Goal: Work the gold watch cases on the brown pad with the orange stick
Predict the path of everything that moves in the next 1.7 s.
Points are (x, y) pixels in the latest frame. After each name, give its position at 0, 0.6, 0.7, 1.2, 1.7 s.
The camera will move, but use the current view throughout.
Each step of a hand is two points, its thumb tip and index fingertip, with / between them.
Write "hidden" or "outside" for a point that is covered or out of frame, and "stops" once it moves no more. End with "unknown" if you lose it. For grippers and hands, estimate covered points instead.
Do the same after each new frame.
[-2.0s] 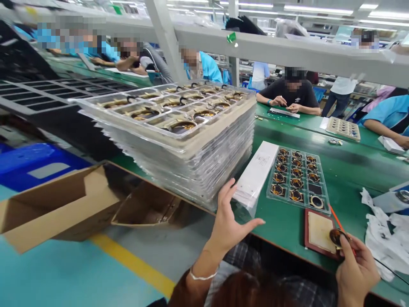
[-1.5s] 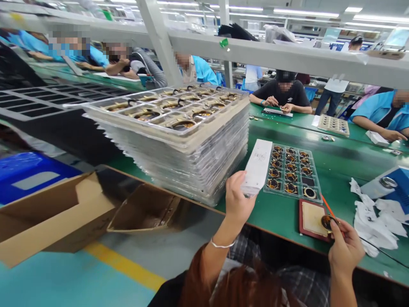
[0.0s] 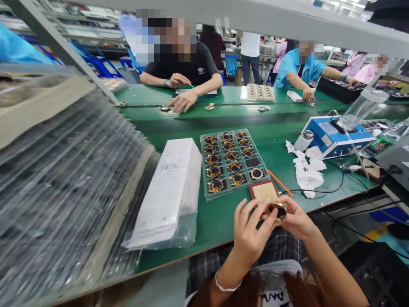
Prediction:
gold watch case: (277, 210) (266, 195) stops
left hand: (274, 220)/(277, 212) (259, 211)/(257, 202) (258, 212)/(256, 202) (257, 212)/(257, 203) (254, 213)/(254, 203)
right hand: (286, 216)/(273, 205) (268, 206)/(260, 192) (268, 206)/(260, 192) (267, 203)/(262, 191) (267, 204)/(261, 186)

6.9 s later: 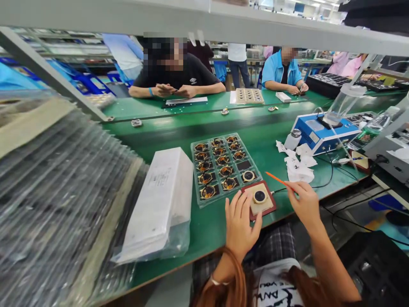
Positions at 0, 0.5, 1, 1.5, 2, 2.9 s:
gold watch case: (259, 196) (260, 196) (260, 196) (259, 196) (259, 195) (242, 156)
orange stick: (279, 180) (287, 206) (283, 204) (288, 190) (255, 173) (244, 144)
left hand: (256, 212)/(253, 196) (264, 213)/(259, 194) (266, 214)/(259, 193) (260, 210)/(255, 195) (255, 213)/(257, 210) (264, 218)/(262, 202)
right hand: (288, 188)/(282, 185) (296, 208)/(288, 208) (292, 207)/(283, 207) (302, 207)/(293, 202) (258, 203)/(255, 188) (242, 160)/(239, 153)

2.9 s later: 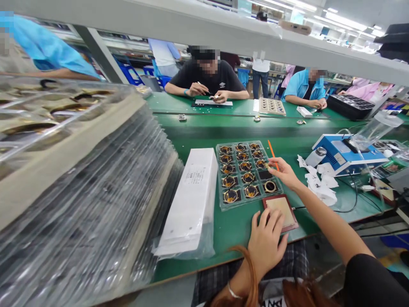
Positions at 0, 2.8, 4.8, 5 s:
gold watch case: (269, 166) hidden (267, 177) (267, 177)
gold watch case: (261, 164) hidden hidden outside
orange stick: (273, 154) hidden hidden (250, 224)
left hand: (287, 234)/(286, 217) (259, 287)/(257, 287) unknown

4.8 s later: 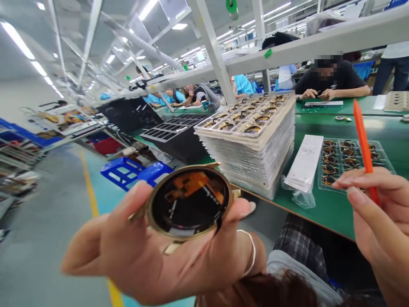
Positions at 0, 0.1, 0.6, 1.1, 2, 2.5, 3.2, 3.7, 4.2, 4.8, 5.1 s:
gold watch case: (190, 203) (251, 189) (357, 211) (353, 202) (347, 198) (356, 209) (406, 220) (398, 220) (399, 218) (375, 214) (376, 215)
orange stick: (365, 149) (367, 173) (393, 187) (387, 194) (374, 209) (390, 213) outside outside outside (400, 210) (406, 212)
brown pad with cream top: (392, 223) (392, 223) (392, 223) (392, 223) (392, 223) (392, 223) (392, 223) (390, 225) (388, 223) (370, 223) (373, 223)
left hand: (241, 199)/(117, 176) (314, 200)/(250, 175) (379, 239)/(361, 205) (368, 219)/(357, 193) (357, 210)/(348, 195) (372, 226)/(356, 210) (377, 241)/(389, 223) (377, 245)/(394, 225) (386, 248)/(392, 218) (371, 239)/(375, 206) (373, 240)/(374, 205)
right hand: (344, 195)/(348, 188) (351, 196)/(355, 186) (374, 197)/(385, 191) unknown

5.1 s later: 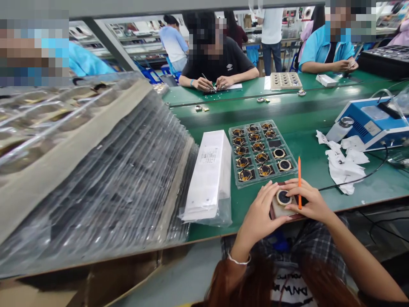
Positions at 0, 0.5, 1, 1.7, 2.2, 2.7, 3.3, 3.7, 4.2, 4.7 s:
orange stick: (300, 182) (301, 182) (300, 181) (303, 181) (302, 181) (303, 181) (293, 237) (257, 227) (265, 221) (277, 211)
left hand: (288, 218)/(282, 186) (289, 218)/(281, 185) (290, 218)/(282, 186) (286, 216)/(287, 200) (282, 210)/(288, 201) (284, 210)/(289, 203) (276, 229)/(287, 223) (257, 218)/(269, 218) (265, 212)/(276, 205) (278, 222)/(291, 222)
right hand: (285, 207)/(286, 198) (288, 204)/(290, 194) (285, 206)/(290, 197) (289, 208)/(289, 194) (286, 205)/(288, 193) (286, 204)/(291, 197) (292, 265)/(282, 251) (279, 210)/(280, 191) (280, 207)/(283, 193) (252, 190)/(246, 173)

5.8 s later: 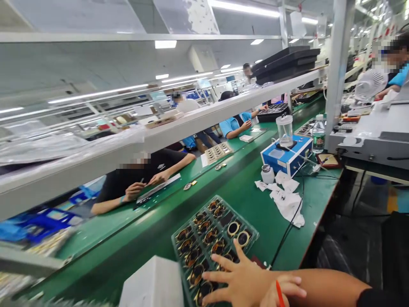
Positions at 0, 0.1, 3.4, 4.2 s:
orange stick: (288, 290) (294, 284) (291, 299) (280, 282)
brown pad with cream top: (257, 263) (257, 263) hidden (268, 278)
right hand: outside/(201, 306) outside/(202, 304) outside/(281, 305) (297, 281)/(280, 282)

